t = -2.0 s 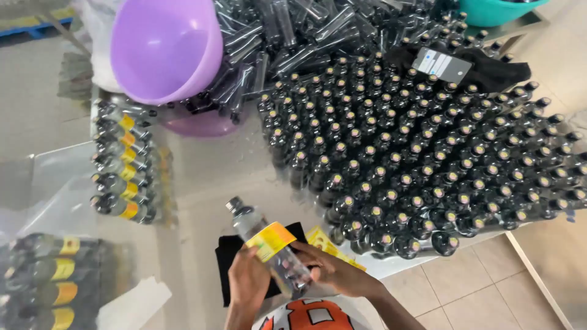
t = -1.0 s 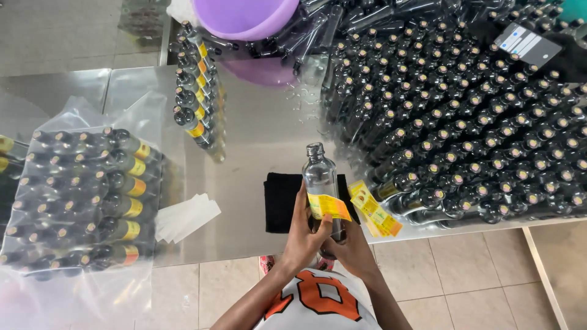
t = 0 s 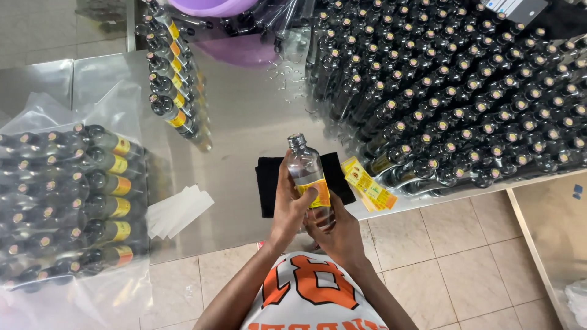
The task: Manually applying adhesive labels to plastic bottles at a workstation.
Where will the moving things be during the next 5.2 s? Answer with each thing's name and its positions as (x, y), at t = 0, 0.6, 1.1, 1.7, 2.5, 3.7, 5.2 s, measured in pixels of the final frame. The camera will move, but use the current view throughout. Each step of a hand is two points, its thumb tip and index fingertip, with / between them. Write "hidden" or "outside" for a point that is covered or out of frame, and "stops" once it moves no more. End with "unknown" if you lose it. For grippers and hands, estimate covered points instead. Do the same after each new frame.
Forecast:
clear plastic bottle with yellow label: (310, 183) (302, 182) (304, 172) (269, 176) (265, 183) (179, 142) (176, 138)
left hand: (317, 191)/(294, 152) (309, 187)/(312, 164) (322, 195)/(320, 159) (267, 184)/(272, 165) (264, 184)/(256, 159) (187, 147)/(171, 138) (283, 223)/(284, 212)
right hand: (304, 221)/(322, 192) (304, 223)/(321, 180) (310, 211)/(326, 169) (285, 201)/(295, 164) (288, 201)/(290, 169) (291, 188)/(300, 164) (315, 145)/(329, 139)

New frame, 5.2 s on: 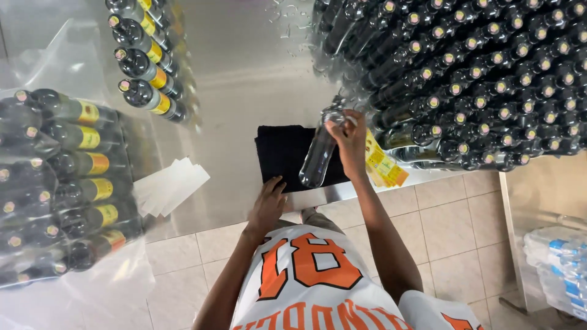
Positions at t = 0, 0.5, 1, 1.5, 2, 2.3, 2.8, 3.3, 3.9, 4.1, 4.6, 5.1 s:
clear plastic bottle: (322, 147) (299, 160) (298, 157) (295, 154) (297, 155) (297, 151) stops
yellow adhesive label: hidden hidden hidden hidden hidden hidden hidden hidden hidden hidden (376, 164) (370, 153)
left hand: (285, 197)/(285, 184) (275, 199)/(277, 185) (287, 175)/(287, 163) (283, 175)/(286, 160) (285, 172)/(287, 159) (269, 160)/(277, 153) (324, 206)/(330, 171) (346, 176)/(357, 172) (259, 244)/(266, 246) (268, 258)/(276, 261) (274, 259)/(288, 269) (299, 208)/(294, 199)
right hand: (327, 119)/(344, 110) (284, 141)/(302, 131) (292, 176)/(312, 153) (296, 167)/(306, 150) (299, 169)/(309, 152) (287, 183)/(291, 159) (337, 194)/(325, 144) (363, 164)/(361, 129) (373, 233)/(366, 240) (380, 231)/(371, 239) (397, 228)/(378, 241) (360, 160)/(369, 144)

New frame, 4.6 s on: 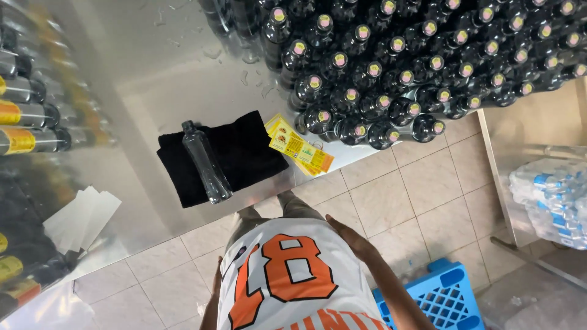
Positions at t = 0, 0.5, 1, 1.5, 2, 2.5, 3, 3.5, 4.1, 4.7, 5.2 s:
yellow adhesive label: (299, 147) (290, 137) (271, 147) (244, 188) (230, 193) (228, 185) (211, 198) (235, 182) (225, 192) (222, 172) (233, 175)
white label backing strip: hidden hidden hidden hidden hidden hidden hidden hidden (215, 203) (126, 184) (100, 213)
left hand: (223, 260)/(241, 265) (192, 228)/(201, 211) (208, 197)/(213, 178) (217, 195)/(213, 176) (211, 204)/(206, 191) (186, 195)/(188, 178) (190, 201)/(174, 172) (189, 219)/(191, 201) (181, 213)/(194, 202) (83, 218)/(85, 214) (67, 240)/(51, 248)
right hand: (325, 215)/(314, 229) (273, 150)/(279, 131) (271, 153)/(271, 148) (219, 209)/(228, 184) (208, 215)/(215, 199) (235, 203)/(241, 197) (237, 211)/(240, 194) (245, 198)/(248, 192) (182, 228)/(182, 219) (230, 189)/(233, 184) (231, 192)/(237, 187)

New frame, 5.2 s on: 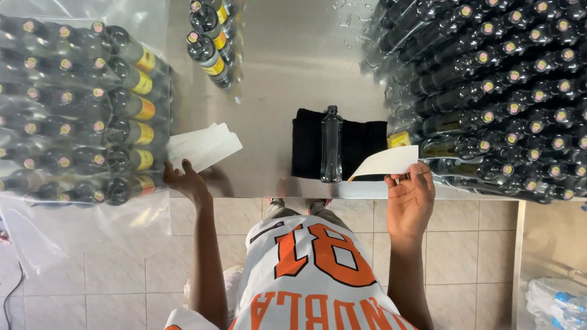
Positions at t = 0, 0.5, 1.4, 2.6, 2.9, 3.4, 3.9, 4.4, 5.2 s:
yellow adhesive label: (387, 162) (352, 169) (337, 157) (337, 142) stops
left hand: (184, 161)/(166, 162) (351, 187)/(350, 160) (325, 152)/(319, 155) (327, 138)/(322, 142) (327, 139)/(321, 142) stops
right hand: (417, 169)/(416, 168) (355, 177)/(353, 173) (351, 156)/(351, 158) (349, 140)/(350, 141) stops

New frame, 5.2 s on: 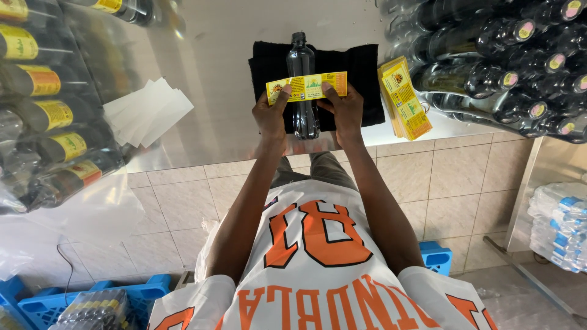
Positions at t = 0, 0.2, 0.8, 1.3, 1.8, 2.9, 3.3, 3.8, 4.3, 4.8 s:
clear plastic bottle: (303, 86) (303, 86) (305, 88) (360, 111) (386, 118) (301, 172) (287, 161) (314, 149) (355, 114) (381, 105)
yellow adhesive label: (306, 87) (305, 87) (305, 84) (357, 109) (381, 121) (332, 190) (315, 168) (329, 136) (356, 124) (384, 111)
left hand: (292, 87)/(286, 88) (292, 87)/(286, 89) (294, 83)/(286, 82) (355, 110)/(347, 101) (331, 140)/(316, 131) (261, 166)/(314, 162) (249, 143)/(300, 146) (274, 104)/(297, 68) (344, 143)/(311, 66) (381, 128)/(337, 36)
right hand: (322, 82)/(326, 84) (320, 83)/(325, 84) (315, 83)/(322, 82) (322, 145)/(325, 104) (334, 154)/(344, 121) (299, 169)/(326, 142) (287, 183)/(309, 145) (313, 190)/(302, 153) (333, 155)/(345, 130) (354, 146)/(371, 129)

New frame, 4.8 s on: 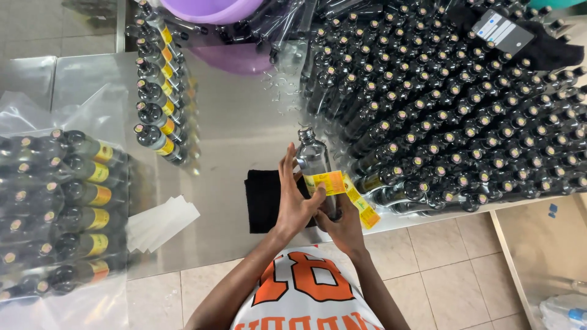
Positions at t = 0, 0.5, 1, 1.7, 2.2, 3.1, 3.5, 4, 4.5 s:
clear plastic bottle: (319, 176) (315, 175) (308, 175) (284, 183) (260, 193) (256, 200) (253, 202) (238, 192) (160, 171)
yellow adhesive label: (325, 183) (322, 185) (313, 187) (289, 189) (264, 195) (263, 200) (259, 203) (241, 196) (168, 176)
left hand: (323, 191)/(289, 144) (315, 176)/(289, 139) (307, 185)/(291, 156) (288, 197)/(278, 176) (266, 206)/(254, 186) (275, 208)/(265, 186) (251, 196)/(258, 183) (252, 211)/(246, 193) (178, 177)/(153, 170)
right hand: (314, 212)/(323, 201) (313, 206)/(336, 184) (305, 207)/(329, 184) (297, 208)/(311, 181) (275, 210)/(288, 186) (271, 217)/(283, 201) (269, 218)/(278, 201) (244, 224)/(259, 195) (272, 224)/(282, 196)

